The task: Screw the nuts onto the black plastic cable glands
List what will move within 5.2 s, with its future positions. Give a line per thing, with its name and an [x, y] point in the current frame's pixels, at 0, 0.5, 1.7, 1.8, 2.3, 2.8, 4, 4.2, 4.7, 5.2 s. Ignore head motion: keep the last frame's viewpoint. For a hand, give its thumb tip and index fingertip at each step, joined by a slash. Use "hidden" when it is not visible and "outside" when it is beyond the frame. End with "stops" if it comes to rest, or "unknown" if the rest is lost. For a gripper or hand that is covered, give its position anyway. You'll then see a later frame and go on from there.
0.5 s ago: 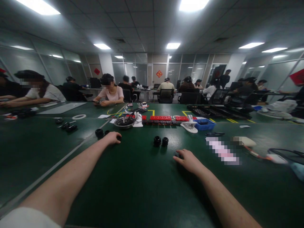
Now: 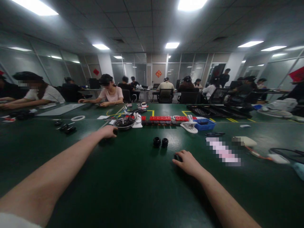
black plastic cable gland: [112, 133] [107, 127] [107, 134] stops

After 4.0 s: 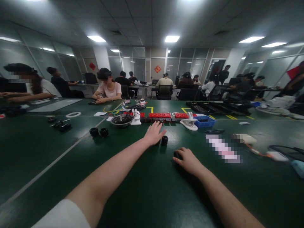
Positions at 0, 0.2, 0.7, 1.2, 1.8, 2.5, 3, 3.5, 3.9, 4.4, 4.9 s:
black plastic cable gland: hidden hidden [159, 139] hidden hidden hidden hidden hidden hidden [167, 169] [163, 166]
black plastic nut: [178, 155] [178, 156] [177, 155] [177, 156] [177, 156] [178, 156] [177, 157] [177, 157] [177, 158] [177, 157] [168, 166]
left hand: [165, 131]/[162, 125] [165, 135]/[163, 133] [161, 138]/[160, 134] [153, 138]/[152, 135] [148, 145]/[149, 143] [162, 168]/[164, 160] [176, 179]/[175, 168] [180, 173]/[177, 165] [185, 170]/[178, 157] [172, 158]/[168, 149] [167, 185]/[164, 160]
right hand: [173, 158]/[174, 153] [173, 158]/[174, 153] [173, 158]/[174, 153] [173, 158]/[174, 153] [173, 159]/[174, 153] [173, 159]/[174, 154] [173, 159]/[174, 153] [174, 159]/[174, 153] [174, 159]/[174, 154] [173, 160]/[174, 154] [161, 169]/[163, 159]

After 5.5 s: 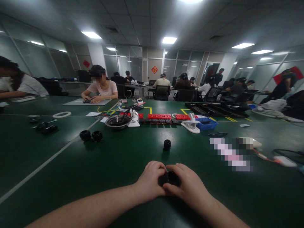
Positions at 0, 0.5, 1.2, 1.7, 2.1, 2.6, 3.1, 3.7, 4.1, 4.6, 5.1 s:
black plastic cable gland: [164, 180] [164, 180] [158, 168] [161, 171] stops
black plastic nut: [173, 179] [173, 178] [165, 166] [167, 169] [167, 169] [168, 169] [169, 169] [168, 169] [167, 170] [166, 172] [166, 168]
left hand: [171, 192]/[168, 178] [170, 190]/[168, 178] [166, 178]/[159, 171] [166, 180]/[161, 173] [166, 180]/[162, 172] [167, 180]/[162, 173] [168, 180]/[162, 173] [168, 181]/[162, 173] [168, 181]/[162, 172] [164, 180]/[162, 173] [164, 178]/[165, 171]
right hand: [168, 186]/[166, 172] [167, 184]/[166, 173] [162, 173]/[161, 164] [165, 175]/[165, 167] [166, 175]/[164, 167] [166, 175]/[164, 167] [166, 176]/[164, 166] [166, 177]/[166, 168] [169, 177]/[163, 167] [167, 180]/[160, 168] [167, 182]/[162, 175]

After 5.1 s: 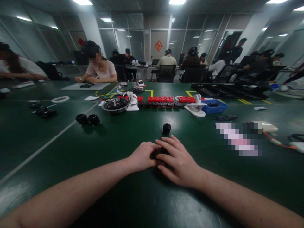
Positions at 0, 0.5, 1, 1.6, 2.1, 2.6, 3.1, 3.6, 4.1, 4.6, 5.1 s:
right hand: [161, 166]/[157, 159] [163, 162]/[162, 161] [166, 153]/[168, 154] [161, 155]/[167, 145] [162, 158]/[161, 145] [162, 157]/[160, 147] [158, 156]/[157, 148] [157, 159]/[155, 152] [162, 160]/[160, 158] [165, 152]/[167, 154] [162, 149]/[166, 148]

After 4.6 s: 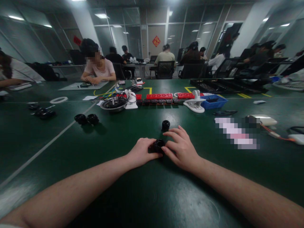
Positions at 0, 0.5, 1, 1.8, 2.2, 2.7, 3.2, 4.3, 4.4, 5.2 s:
left hand: [163, 155]/[159, 147] [163, 155]/[158, 148] [159, 154]/[157, 149] [157, 153]/[156, 150] [161, 154]/[158, 149] [160, 154]/[158, 149] [160, 154]/[157, 149] [161, 154]/[157, 148] [160, 154]/[157, 148] [158, 152]/[158, 148]
right hand: [164, 148]/[166, 150] [161, 146]/[165, 144] [158, 151]/[161, 143] [155, 153]/[155, 144] [155, 158]/[153, 148] [158, 158]/[155, 152] [161, 154]/[162, 154] [158, 150]/[163, 144] [155, 152]/[162, 144] [157, 149]/[158, 141]

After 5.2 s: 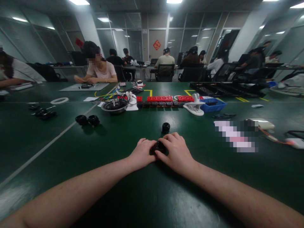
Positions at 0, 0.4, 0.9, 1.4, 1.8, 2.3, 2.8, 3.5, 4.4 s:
right hand: [157, 151]/[158, 143] [159, 151]/[157, 143] [154, 158]/[154, 149] [157, 162]/[158, 159] [161, 156]/[162, 155] [163, 149]/[165, 150] [159, 154]/[165, 146] [154, 154]/[160, 142] [152, 156]/[153, 145]

